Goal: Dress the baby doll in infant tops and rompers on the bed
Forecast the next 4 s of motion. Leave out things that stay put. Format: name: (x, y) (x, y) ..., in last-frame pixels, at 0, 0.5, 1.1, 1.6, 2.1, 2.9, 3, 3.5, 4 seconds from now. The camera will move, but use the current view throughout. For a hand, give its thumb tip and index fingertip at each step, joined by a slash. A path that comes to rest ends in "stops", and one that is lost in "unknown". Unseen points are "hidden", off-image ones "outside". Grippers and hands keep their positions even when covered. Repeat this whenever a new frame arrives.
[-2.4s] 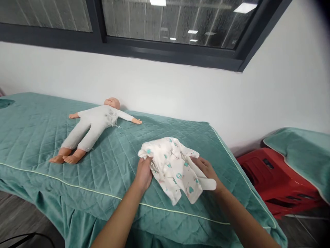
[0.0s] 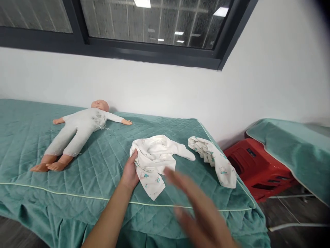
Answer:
white printed long-sleeved infant top: (155, 157) (156, 157) (153, 157) (144, 166) (138, 160) (154, 159) (154, 158) (154, 163) (153, 158)
left hand: (140, 149)/(146, 146) (140, 149)/(146, 144) (146, 139)/(147, 140) (162, 134)/(155, 139) (119, 122)/(123, 119) (120, 126)/(121, 125) (126, 133)/(127, 130) (149, 145)/(146, 138) (146, 142)/(143, 131)

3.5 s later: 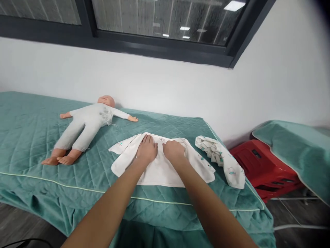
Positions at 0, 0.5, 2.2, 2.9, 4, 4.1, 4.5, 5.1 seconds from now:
white printed long-sleeved infant top: (161, 161) (160, 156) (161, 141) (160, 141) (162, 143) stops
left hand: (156, 143)/(152, 136) (154, 140)/(150, 128) (156, 130)/(150, 126) (156, 138)/(150, 132) (159, 138)/(154, 132) (159, 138)/(154, 132) (161, 136)/(158, 132) (171, 141)/(175, 135)
right hand: (164, 144)/(167, 147) (167, 144)/(176, 134) unknown

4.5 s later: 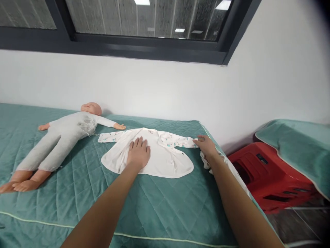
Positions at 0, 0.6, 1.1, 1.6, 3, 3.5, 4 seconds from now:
left hand: (148, 146)/(146, 140) (159, 151)/(165, 144) (161, 147)/(166, 139) (162, 143)/(165, 134) (159, 137)/(160, 132) (154, 140)/(151, 134) (142, 145)/(137, 138)
right hand: (194, 139)/(197, 137) (197, 139)/(198, 131) (184, 138)/(183, 134) (176, 136)/(175, 138) (153, 151)/(156, 140) (150, 161)/(156, 148) (151, 181)/(156, 163)

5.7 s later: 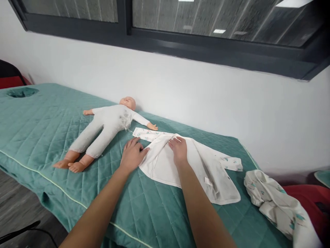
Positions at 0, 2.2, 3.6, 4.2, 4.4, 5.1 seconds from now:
baby doll with white cloth body: (110, 119) (111, 119) (192, 157) (188, 156) (193, 161) (203, 165)
white printed long-sleeved infant top: (178, 164) (179, 165) (179, 165) (163, 165) (166, 167) (170, 165)
left hand: (147, 148)/(143, 151) (98, 117)/(97, 119) (179, 151)/(178, 151) (161, 144)/(161, 142) (157, 140)/(158, 139) (152, 138)/(153, 138)
right hand: (170, 139)/(175, 136) (132, 106)/(139, 103) (199, 128)/(204, 124) (160, 137)/(162, 132) (165, 135)/(168, 131) (168, 144)/(172, 140)

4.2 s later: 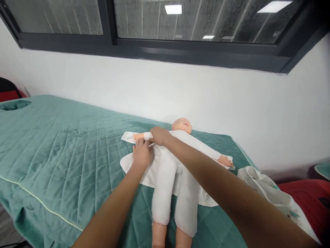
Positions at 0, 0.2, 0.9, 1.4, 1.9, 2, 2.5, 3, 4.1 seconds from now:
baby doll with white cloth body: (178, 157) (183, 161) (193, 165) (190, 162) (190, 162) (191, 162) (186, 160) (176, 157) (170, 155)
white printed long-sleeved infant top: (155, 169) (157, 170) (161, 168) (161, 169) (161, 169) (161, 168) (158, 166) (172, 170) (174, 168)
left hand: (150, 146)/(150, 144) (145, 142)/(146, 142) (140, 140)/(141, 141) (154, 146)/(155, 147) (151, 143)/(149, 141) (152, 144)/(149, 140) (162, 137)/(160, 144) (171, 127)/(170, 134) (153, 153)/(152, 150)
right hand: (149, 139)/(151, 134) (153, 137)/(156, 132) (155, 145)/(161, 142) (157, 141)/(158, 139) (204, 138)/(202, 140) (212, 148)/(210, 152) (207, 150)/(206, 157) (194, 149)/(196, 154) (188, 150)/(189, 153)

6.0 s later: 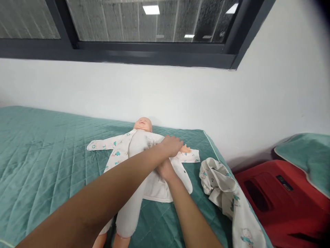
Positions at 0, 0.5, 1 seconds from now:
right hand: (153, 155)/(150, 147) (164, 154)/(158, 152) (187, 150)/(189, 152)

